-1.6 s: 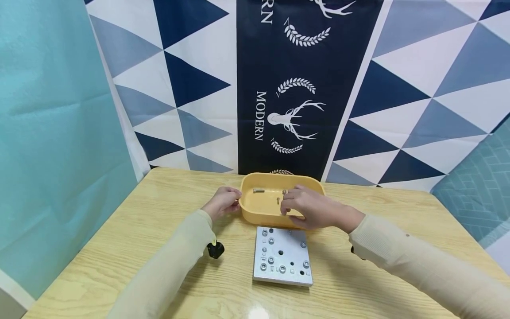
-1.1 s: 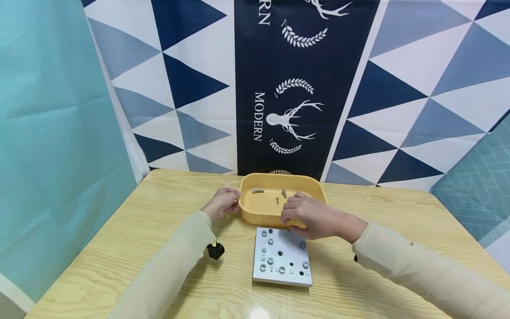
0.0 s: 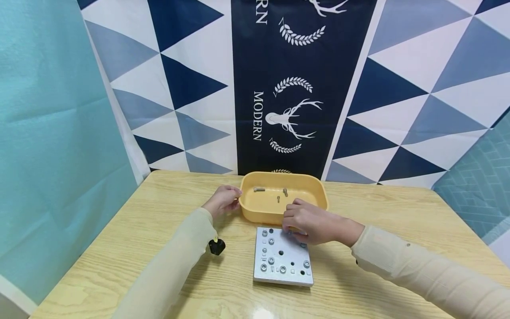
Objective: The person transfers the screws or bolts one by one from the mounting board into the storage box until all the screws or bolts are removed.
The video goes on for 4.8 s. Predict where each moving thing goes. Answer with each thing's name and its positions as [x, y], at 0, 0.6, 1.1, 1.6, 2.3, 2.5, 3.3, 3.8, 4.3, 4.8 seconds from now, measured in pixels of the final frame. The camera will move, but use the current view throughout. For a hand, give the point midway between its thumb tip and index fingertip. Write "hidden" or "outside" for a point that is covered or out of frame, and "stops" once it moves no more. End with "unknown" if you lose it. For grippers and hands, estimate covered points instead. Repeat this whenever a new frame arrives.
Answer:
small silver screw: hidden [289, 233] hidden hidden [291, 232] [291, 232] [287, 224] [284, 214] [285, 203] [285, 195]
right hand: [298, 233] [295, 234] [296, 234] [297, 232] [298, 230] [298, 230] [293, 220] [292, 211] [292, 201] [293, 192]

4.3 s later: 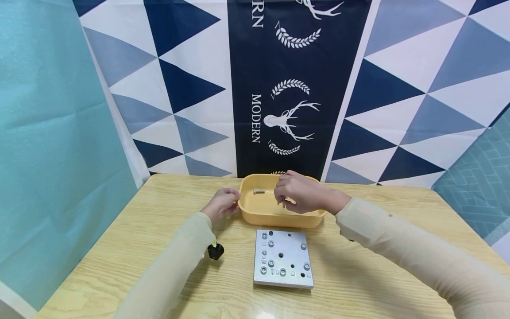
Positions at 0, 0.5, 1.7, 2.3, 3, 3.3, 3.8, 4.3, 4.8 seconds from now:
small silver screw: [284, 205] [284, 196] [272, 212] hidden hidden hidden hidden hidden hidden
right hand: [291, 202] [291, 194] [288, 207] [282, 223] [278, 236] [277, 235] [276, 233] stops

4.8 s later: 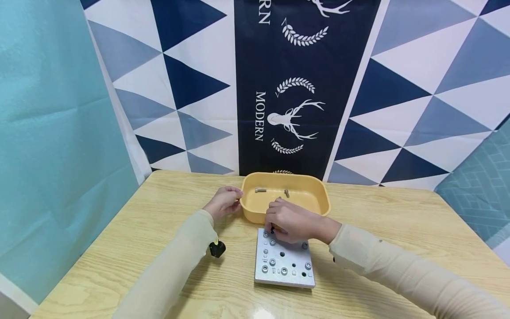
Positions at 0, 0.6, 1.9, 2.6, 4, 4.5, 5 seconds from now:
black bolt: [273, 230] [272, 229] [279, 212] [282, 203] [281, 183] [279, 208] [279, 208]
right hand: [279, 230] [280, 227] [287, 210] [291, 201] [292, 180] [288, 180] [286, 192]

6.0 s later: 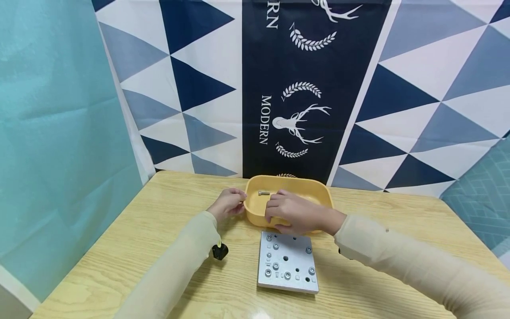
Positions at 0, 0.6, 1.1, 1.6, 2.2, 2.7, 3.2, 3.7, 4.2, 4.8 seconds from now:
large silver bolt: [269, 237] [269, 237] [269, 238] [269, 238] [269, 237] [268, 236] [268, 233] [269, 232] [274, 224] [280, 214]
right hand: [279, 225] [276, 239] [275, 240] [275, 240] [276, 240] [275, 238] [275, 235] [277, 231] [283, 225] [287, 213]

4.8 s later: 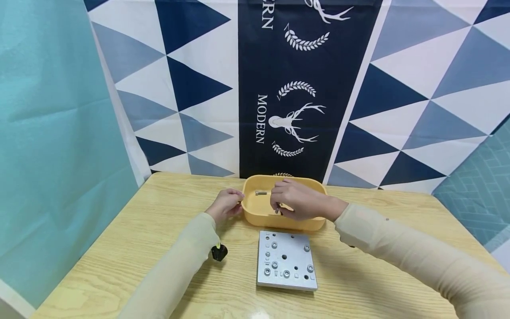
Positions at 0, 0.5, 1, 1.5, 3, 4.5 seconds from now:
large silver bolt: [277, 211] [281, 202] [281, 196] stops
right hand: [285, 209] [289, 200] [289, 194] [289, 187] [286, 193] [276, 230]

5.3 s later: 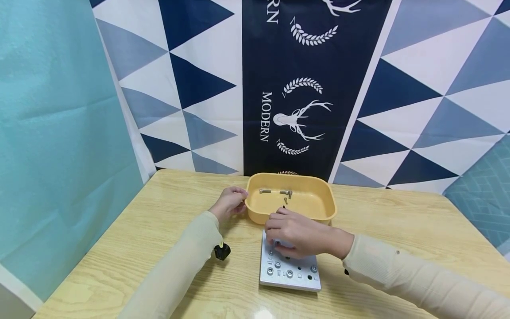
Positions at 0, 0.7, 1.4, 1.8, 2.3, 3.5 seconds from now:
small silver bolt: [270, 253] [270, 253] [270, 253] [270, 252] [271, 250] [277, 220]
right hand: [280, 247] [276, 253] [277, 254] [278, 252] [279, 249] [285, 219]

